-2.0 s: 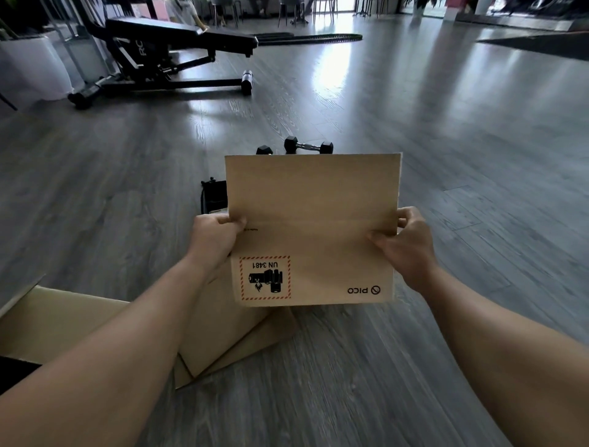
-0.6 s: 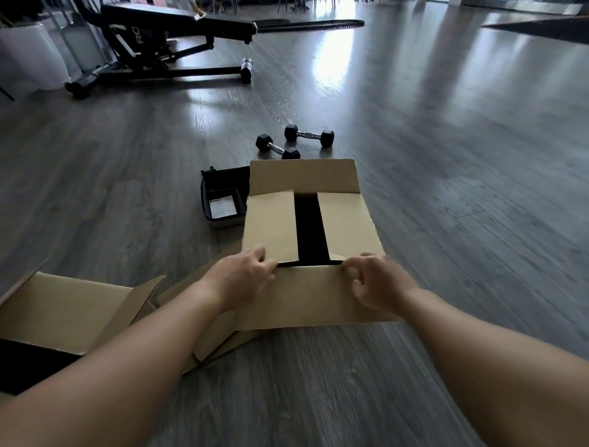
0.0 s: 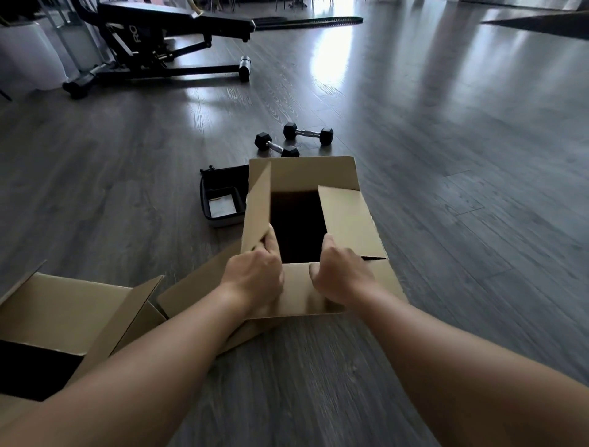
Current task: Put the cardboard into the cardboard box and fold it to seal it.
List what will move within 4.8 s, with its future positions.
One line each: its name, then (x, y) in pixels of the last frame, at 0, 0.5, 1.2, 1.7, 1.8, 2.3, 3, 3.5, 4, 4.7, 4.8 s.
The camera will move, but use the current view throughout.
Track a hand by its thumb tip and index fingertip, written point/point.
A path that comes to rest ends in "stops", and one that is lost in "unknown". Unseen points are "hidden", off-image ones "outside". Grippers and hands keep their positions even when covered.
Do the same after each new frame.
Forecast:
cardboard box with UN 3481 mark: (308, 244) (306, 243) (309, 245) (362, 245) (377, 248) (403, 255) stops
stack of flat cardboard sheets: (207, 290) (207, 290) (207, 290) (207, 290) (207, 290) (207, 290) (207, 290) (217, 293) (223, 291) (222, 286) (215, 275)
left hand: (278, 263)/(267, 224) (274, 260)/(248, 236) (281, 265)/(253, 269) (327, 267)/(310, 253) (339, 271)/(326, 246) (361, 277)/(327, 236) (236, 285)/(225, 268) (176, 325)/(167, 321) (195, 326)/(184, 327) (181, 314)/(170, 310) (174, 302)/(164, 299)
right hand: (314, 263)/(324, 240) (283, 275)/(298, 269) (330, 258)/(363, 251) (396, 280)/(433, 258) (414, 284)/(455, 263) (448, 293)/(500, 267) (281, 284)/(277, 250) (263, 302)/(276, 277) (272, 290)/(289, 288) (271, 291)/(284, 268) (266, 281)/(275, 259)

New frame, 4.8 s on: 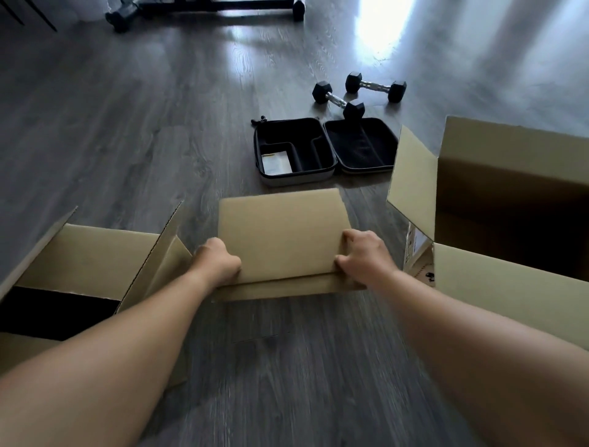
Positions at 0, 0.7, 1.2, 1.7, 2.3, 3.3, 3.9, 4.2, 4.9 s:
cardboard box with UN 3481 mark: (506, 240) (506, 240) (506, 240) (506, 240) (504, 230) (491, 230) (453, 252) (487, 278) (446, 259)
stack of flat cardboard sheets: (283, 241) (330, 142) (538, 202) (552, 248) (552, 248) hidden hidden hidden hidden
left hand: (234, 264)/(223, 260) (256, 166)/(244, 155) (474, 247)/(435, 197) (466, 249)/(452, 237) (430, 246)/(435, 214) (439, 237)/(434, 232) (404, 251)/(400, 213) (431, 261)/(435, 222) (414, 246)/(391, 248)
right hand: (335, 254)/(344, 230) (397, 188)/(410, 172) (587, 285)/outside outside outside outside (558, 257)/(577, 255) (577, 261)/outside (538, 264)/(545, 238)

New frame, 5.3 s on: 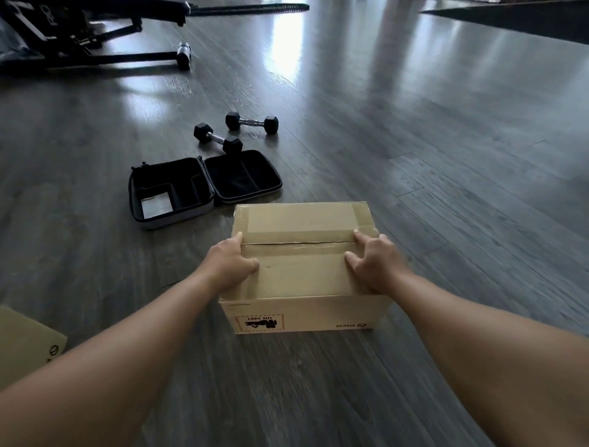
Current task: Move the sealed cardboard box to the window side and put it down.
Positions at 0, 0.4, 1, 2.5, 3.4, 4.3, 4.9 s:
cardboard box with UN 3481 mark: (304, 265) (268, 260) (111, 161) hidden hidden hidden hidden
left hand: (258, 258)/(247, 239) (222, 249)/(209, 240) outside unknown
right hand: (344, 252)/(356, 230) (297, 243)/(320, 220) (138, 94)/(197, 83) unknown

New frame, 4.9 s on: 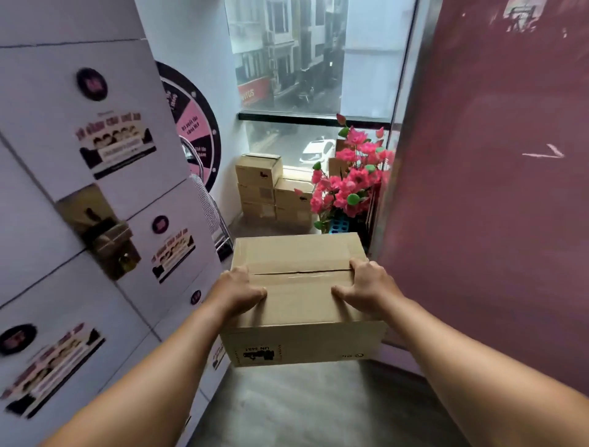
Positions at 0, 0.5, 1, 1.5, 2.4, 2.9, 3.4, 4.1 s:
cardboard box with UN 3481 mark: (302, 297) (280, 206) (284, 162) (283, 139) (293, 135) (301, 153) (298, 163) (296, 149)
left hand: (266, 290)/(254, 280) (256, 203)/(250, 200) (268, 162)/(263, 162) (270, 137)/(266, 138) (281, 136)/(278, 133) (289, 156)/(289, 153) (282, 167)/(284, 165) (291, 142)/(289, 144)
right hand: (329, 288)/(346, 275) (299, 202)/(311, 197) (298, 161)/(307, 158) (295, 139)/(302, 138) (306, 139)/(312, 139) (312, 160)/(319, 159) (308, 169)/(314, 167) (312, 149)/(319, 152)

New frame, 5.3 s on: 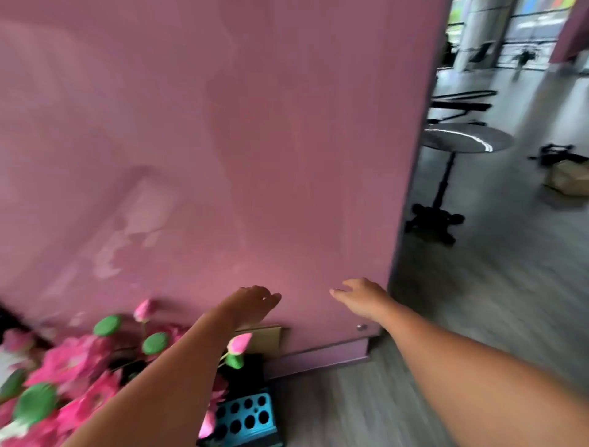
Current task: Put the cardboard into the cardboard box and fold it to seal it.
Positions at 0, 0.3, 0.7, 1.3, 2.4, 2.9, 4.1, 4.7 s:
left hand: (281, 288)/(276, 291) (395, 260)/(382, 268) (483, 223)/(466, 233) (556, 178)/(544, 186) outside outside outside (568, 166)/(562, 166)
right hand: (336, 288)/(349, 281) (441, 274)/(455, 272) (527, 246)/(542, 259) outside outside outside outside (582, 171)/outside

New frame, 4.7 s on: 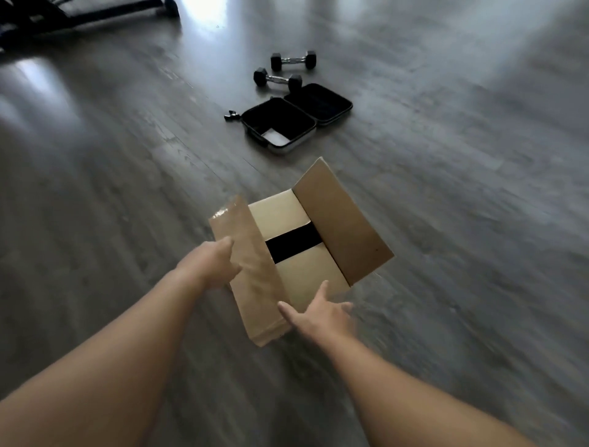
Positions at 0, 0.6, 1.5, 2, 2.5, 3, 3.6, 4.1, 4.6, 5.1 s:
cardboard box with white shipping label: (293, 253) (283, 251) (395, 240) (407, 243) (415, 250) (419, 260) (412, 235) (417, 239) (418, 229) (418, 223)
left hand: (240, 264)/(228, 249) (241, 246)/(220, 218) (361, 255)/(343, 237) (370, 252)/(355, 220) (373, 221)/(355, 211) (365, 256)/(360, 254) (380, 268)/(388, 244) (344, 251)/(346, 214) (347, 256)/(341, 217) (306, 250)/(303, 221)
right hand: (281, 299)/(331, 280) (303, 274)/(321, 249) (423, 248)/(442, 239) (432, 236)/(440, 245) (464, 237)/(472, 252) (413, 297)/(400, 279) (415, 273)/(416, 252) (428, 263)/(465, 241) (429, 258)/(474, 241) (401, 255)/(404, 227)

